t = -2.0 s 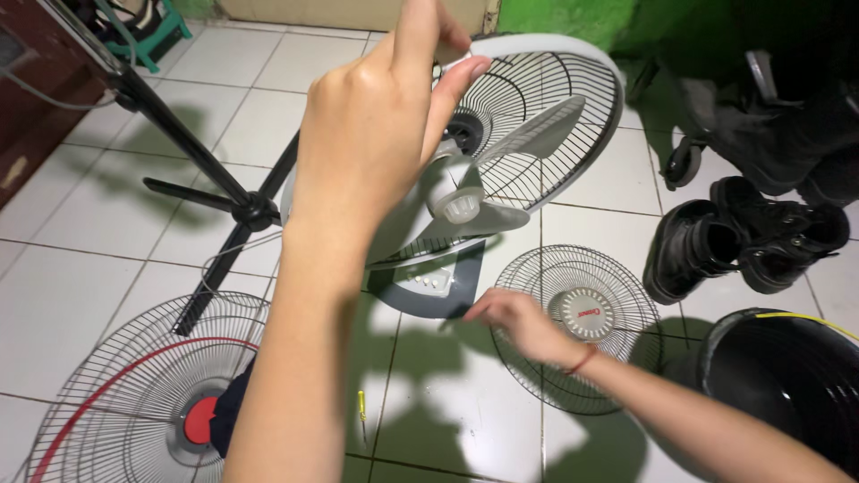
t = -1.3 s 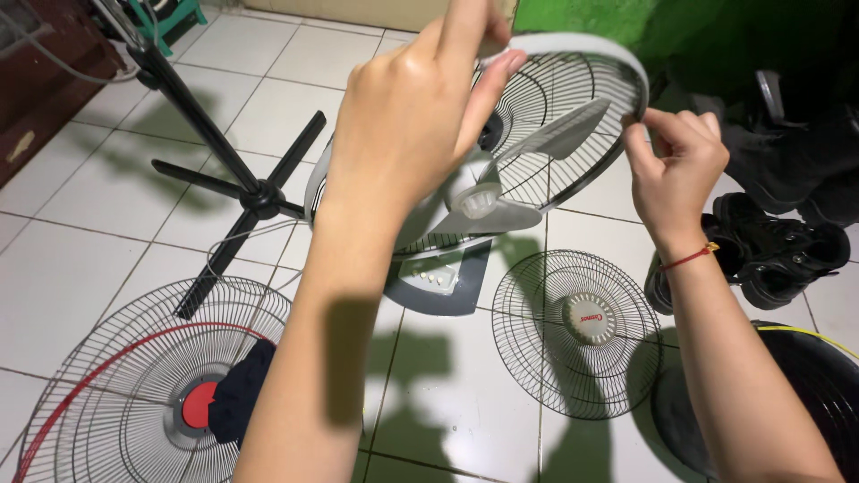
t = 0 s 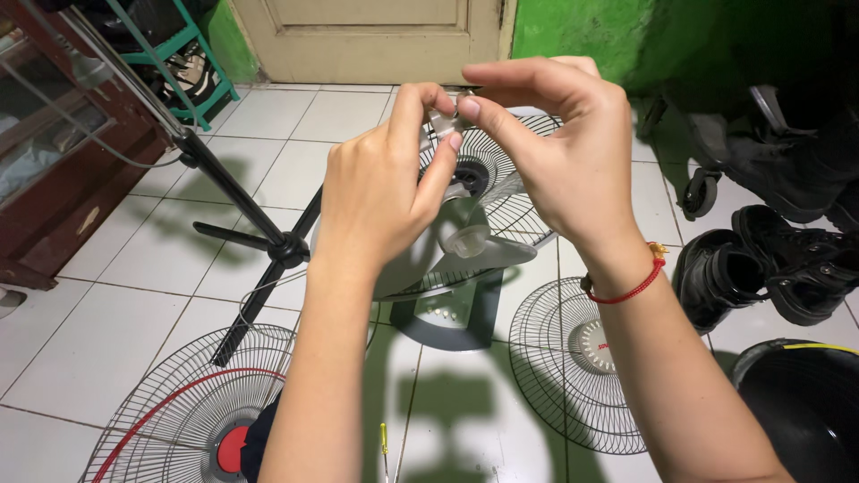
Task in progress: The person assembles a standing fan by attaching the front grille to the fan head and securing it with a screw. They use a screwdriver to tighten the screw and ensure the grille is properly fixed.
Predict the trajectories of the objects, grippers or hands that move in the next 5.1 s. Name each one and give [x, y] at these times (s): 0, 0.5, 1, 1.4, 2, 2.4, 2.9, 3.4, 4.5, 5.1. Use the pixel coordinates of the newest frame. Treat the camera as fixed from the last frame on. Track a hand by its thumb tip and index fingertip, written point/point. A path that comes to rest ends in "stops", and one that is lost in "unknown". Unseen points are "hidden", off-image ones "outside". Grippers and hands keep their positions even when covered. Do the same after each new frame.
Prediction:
grey plastic grille rim ring with clasp: [472, 113] [471, 113] [470, 113] [468, 127] [461, 137] [459, 141] [459, 137] stops
small metal screw: [454, 105] [455, 109] [455, 111] [446, 127] [433, 135] [434, 138] [446, 137] stops
left hand: [453, 133]/[438, 102] [459, 133]/[439, 102] [458, 135]/[441, 105] [460, 144]/[438, 113] [458, 148]/[436, 122] [454, 157]/[434, 128] [466, 158]/[420, 90] [443, 162]/[408, 105] [451, 161]/[415, 113] [457, 159]/[444, 108]
right hand: [471, 111]/[479, 84] [464, 116]/[475, 104] [468, 116]/[479, 106] [464, 123]/[463, 112] [454, 127]/[455, 116] [452, 131]/[453, 120] [467, 136]/[463, 126] [466, 132]/[465, 123] [468, 138]/[463, 128] [469, 140]/[455, 123]

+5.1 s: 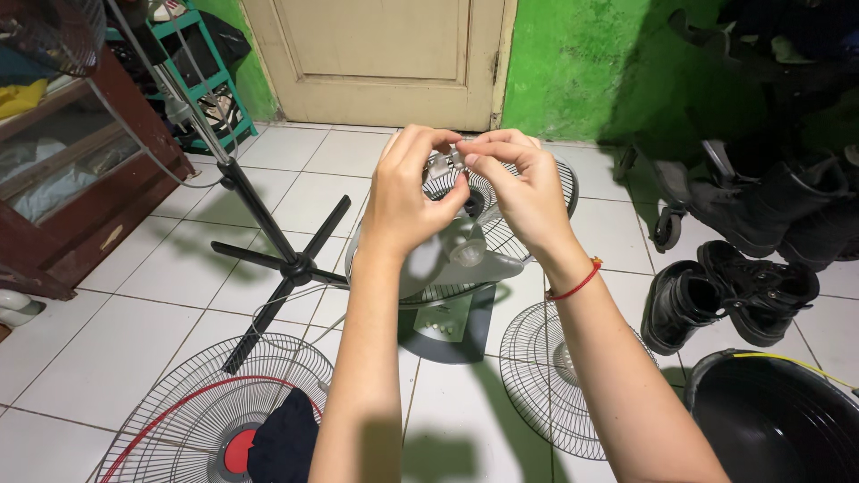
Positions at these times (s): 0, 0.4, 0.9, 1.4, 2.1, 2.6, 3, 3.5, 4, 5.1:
wire front grille with grey Cosmos hub: [581, 370] [581, 370] [581, 370] [580, 371] [567, 380] [558, 389] stops
small yellow screwdriver: [394, 438] [394, 438] [394, 438] [394, 438] [394, 438] hidden hidden hidden hidden [508, 128]
grey plastic grille rim ring with clasp: [467, 157] [470, 158] [492, 150] [501, 147] [504, 143] [499, 145] [463, 155] [484, 147] stops
left hand: [462, 175]/[454, 139] [465, 164]/[449, 152] [472, 166]/[451, 147] [471, 166]/[452, 147] [473, 162]/[454, 144] [473, 161]/[451, 142] [465, 161]/[448, 152] [472, 163]/[448, 140] stops
right hand: [471, 162]/[461, 150] [477, 159]/[467, 143] [520, 150]/[532, 116] [586, 371]/[614, 358] [579, 404]/[611, 388] [566, 395]/[574, 386] [420, 437]/[403, 429] [424, 450]/[418, 446] [601, 144]/[606, 122] [530, 116]/[520, 104]

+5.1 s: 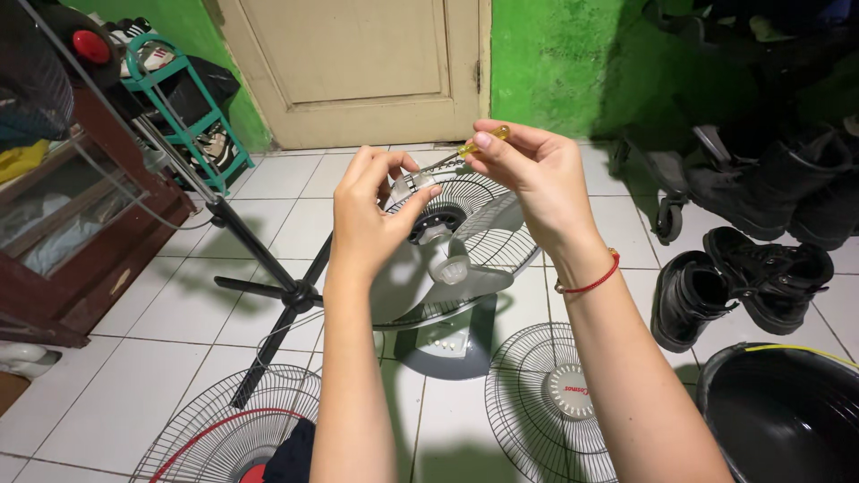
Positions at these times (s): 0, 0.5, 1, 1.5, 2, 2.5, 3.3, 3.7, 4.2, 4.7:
left hand: [437, 190]/[409, 172] [438, 188]/[410, 170] [429, 187]/[411, 172] [417, 193]/[412, 167] [430, 185]/[415, 167] stops
right hand: [487, 137]/[478, 124] [483, 139]/[491, 125] [488, 132]/[495, 127] [487, 130]/[498, 138] [497, 122]/[495, 124] [498, 122]/[489, 121] [496, 125]/[497, 122] [489, 132]/[508, 143] [490, 136]/[491, 121] [487, 135]/[504, 135]

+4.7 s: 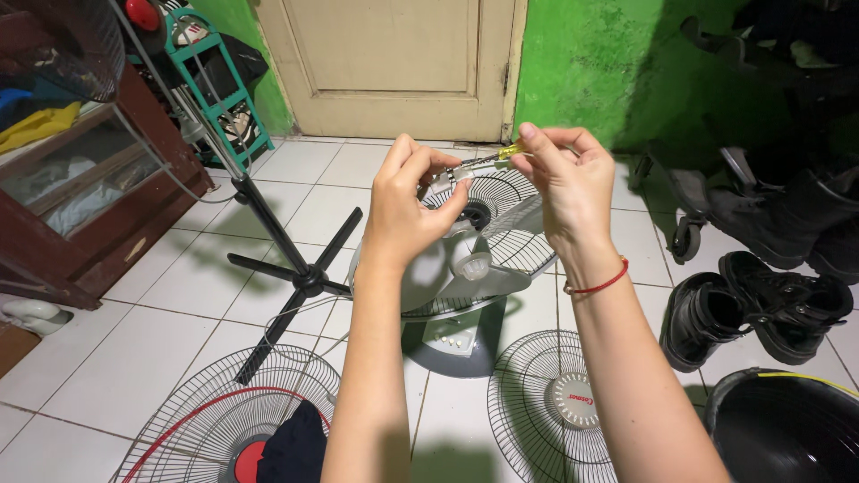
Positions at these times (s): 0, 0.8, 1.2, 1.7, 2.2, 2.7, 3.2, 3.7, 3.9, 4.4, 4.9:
small yellow screwdriver: [498, 156] [516, 149] [511, 376] outside outside stops
grey plastic grille rim ring with clasp: [481, 170] [490, 166] [499, 164] stops
right hand: [530, 132]/[546, 133] [556, 123]/[550, 120] [521, 365]/[514, 366] outside [618, 460]/[649, 455] [605, 414]/[636, 400] [628, 443]/[657, 475] [611, 454]/[637, 423] [586, 398]/[603, 373] [588, 382]/[631, 378] [597, 374]/[637, 382]

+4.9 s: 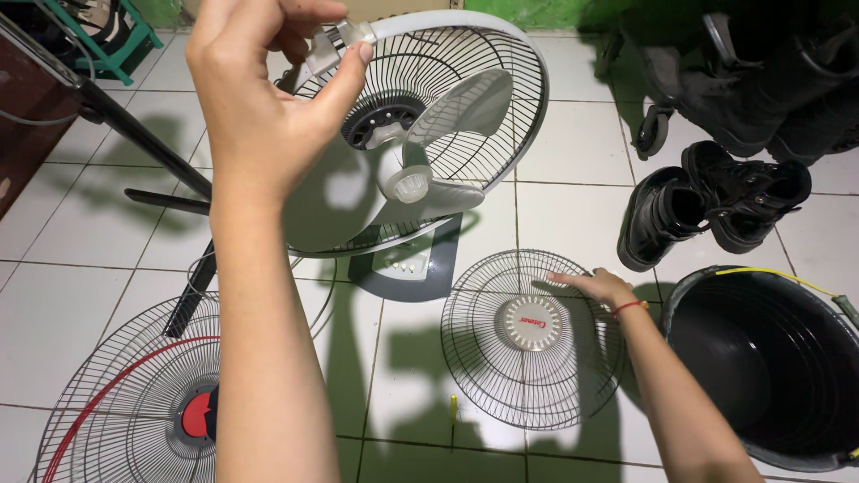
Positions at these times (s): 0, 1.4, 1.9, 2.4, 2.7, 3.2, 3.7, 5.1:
wire front grille with grey Cosmos hub: [532, 331] [535, 303] [527, 316] [531, 323] [529, 310] [564, 263] [462, 184] [426, 174]
grey plastic grille rim ring with clasp: [409, 21] [402, 26] [401, 25] [405, 25] [403, 24] [401, 23] [403, 15] [432, 2]
left hand: [349, 50]/[324, 28] [351, 46]/[324, 20] [345, 51]/[322, 28] [350, 51]/[326, 33] [352, 48]/[328, 30] [355, 46]/[328, 23] [359, 44]/[333, 19] [376, 31]/[357, 3]
right hand: [554, 282]/[591, 283] [626, 314]/[626, 299] [626, 317]/[616, 296] [634, 303]/[625, 300] [636, 301]/[646, 317] [682, 289]/[636, 275] [575, 233]/[544, 221] [537, 187]/[502, 171]

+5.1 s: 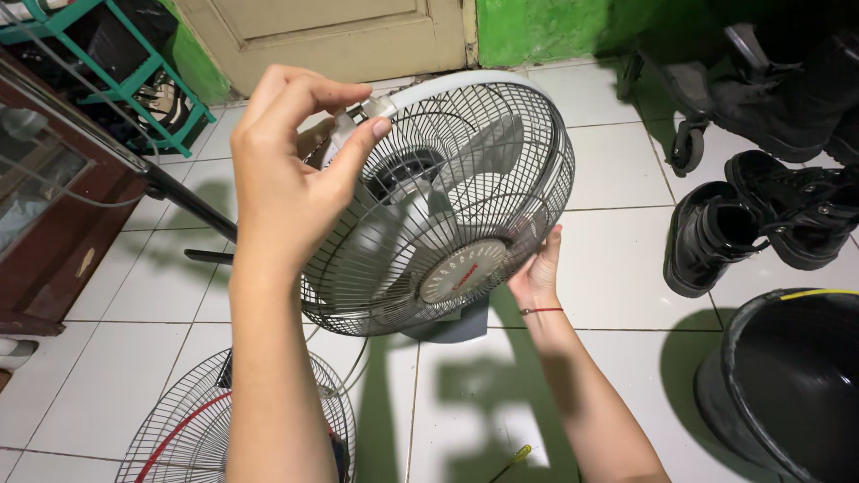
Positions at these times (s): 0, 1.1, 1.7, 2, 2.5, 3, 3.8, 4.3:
grey plastic grille rim ring with clasp: [427, 89] [427, 95] [422, 91] [409, 98] [397, 116] [406, 118] [400, 123] [419, 107]
left hand: [378, 119]/[360, 99] [379, 123]/[355, 107] [374, 118]/[345, 111] [366, 126]/[340, 111] [372, 136]/[345, 114] [366, 136]/[343, 118] [363, 131]/[349, 122] [355, 136]/[349, 121]
right hand: [560, 227]/[523, 212] [566, 227]/[522, 209] [557, 226]/[510, 208] [545, 236]/[490, 228] [534, 245]/[480, 251] [521, 268]/[487, 260] [523, 262]/[493, 255] [524, 257]/[492, 255]

